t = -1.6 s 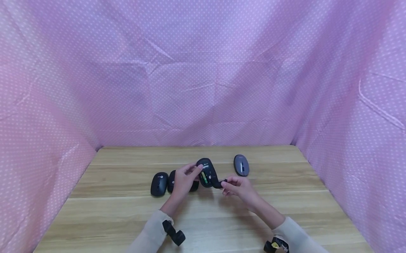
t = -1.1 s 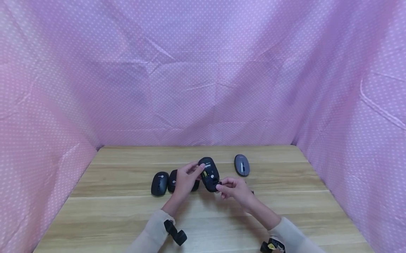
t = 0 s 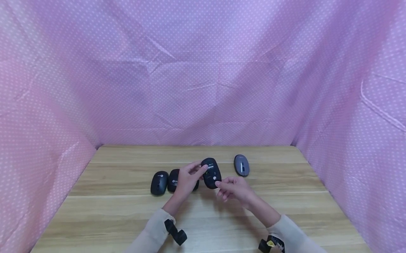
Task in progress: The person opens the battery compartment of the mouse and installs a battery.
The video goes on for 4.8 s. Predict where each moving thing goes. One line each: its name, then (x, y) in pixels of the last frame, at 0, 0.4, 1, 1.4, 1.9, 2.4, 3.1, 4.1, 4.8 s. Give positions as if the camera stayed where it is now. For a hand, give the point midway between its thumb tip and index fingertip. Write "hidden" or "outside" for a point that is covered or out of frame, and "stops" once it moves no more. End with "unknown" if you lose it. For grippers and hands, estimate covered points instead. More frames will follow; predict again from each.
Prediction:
left hand: (204, 165) (204, 166) (206, 169) (206, 168) (207, 167) (208, 167) (208, 167) (209, 168) (211, 171)
right hand: (215, 188) (216, 180) (214, 177) (214, 177) (214, 178) (216, 178) (216, 178) (218, 178) (221, 171)

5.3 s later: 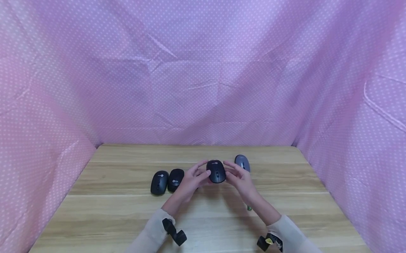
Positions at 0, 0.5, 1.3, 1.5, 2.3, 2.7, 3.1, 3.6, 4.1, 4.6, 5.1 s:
black wireless mouse: (216, 171) (218, 168) (226, 165) (227, 166) (225, 165) (225, 164) (225, 165) (225, 166) (226, 159) stops
left hand: (207, 167) (210, 165) (219, 166) (220, 166) (220, 166) (219, 166) (219, 166) (216, 165) (191, 156) (193, 173) (190, 181)
right hand: (224, 169) (225, 169) (230, 169) (230, 170) (229, 170) (228, 171) (228, 170) (227, 167) (204, 169) (195, 175) (195, 180)

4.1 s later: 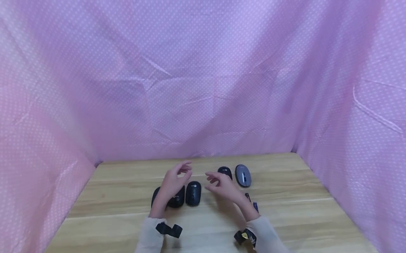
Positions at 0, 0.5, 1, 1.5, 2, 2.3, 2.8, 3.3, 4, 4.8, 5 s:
black wireless mouse: (193, 193) (193, 193) (193, 191) (194, 191) (195, 191) (195, 191) (197, 182) (199, 169) stops
left hand: (191, 169) (193, 187) (191, 195) (192, 194) (190, 194) (191, 193) (193, 184) (194, 171) (193, 169) stops
right hand: (204, 182) (195, 189) (196, 193) (196, 193) (197, 193) (198, 193) (200, 183) (202, 173) stops

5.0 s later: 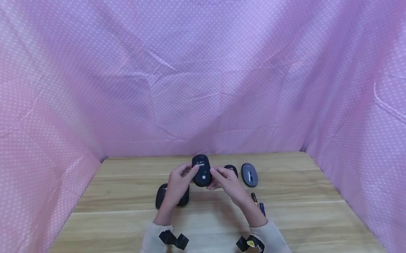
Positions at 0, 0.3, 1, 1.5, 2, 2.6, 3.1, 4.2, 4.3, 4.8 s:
black wireless mouse: (202, 171) (202, 171) (206, 172) (206, 173) (209, 173) (206, 172) (201, 169) (191, 164) (191, 165) (195, 167)
black battery cover: (200, 183) (201, 183) (207, 185) (207, 186) (210, 185) (209, 186) (204, 182) (205, 183) (208, 184) (214, 189)
left hand: (197, 167) (198, 167) (201, 170) (201, 172) (203, 173) (201, 170) (194, 167) (183, 163) (184, 163) (187, 165)
right hand: (207, 173) (205, 174) (204, 180) (204, 181) (207, 179) (205, 179) (203, 180) (208, 184) (209, 185) (216, 195)

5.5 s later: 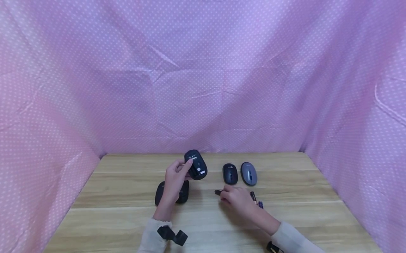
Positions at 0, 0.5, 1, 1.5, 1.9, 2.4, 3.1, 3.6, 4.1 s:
black and gold AA battery: (254, 197) (254, 197) (254, 197) (254, 197) (254, 197) (251, 195) (246, 194) (233, 184) (220, 176)
right hand: (220, 202) (223, 204) (227, 200) (243, 199) (251, 199) (249, 199) (245, 199) (230, 188) (218, 179)

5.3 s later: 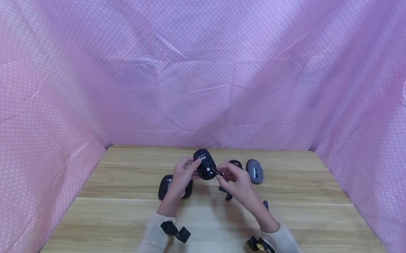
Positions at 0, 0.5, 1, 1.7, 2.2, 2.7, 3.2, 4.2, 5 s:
black wireless mouse: (205, 164) (209, 164) (213, 164) (212, 164) (214, 165) (215, 165) (216, 167) (217, 169) (217, 170)
left hand: (198, 162) (203, 163) (207, 164) (205, 162) (207, 162) (208, 161) (210, 163) stops

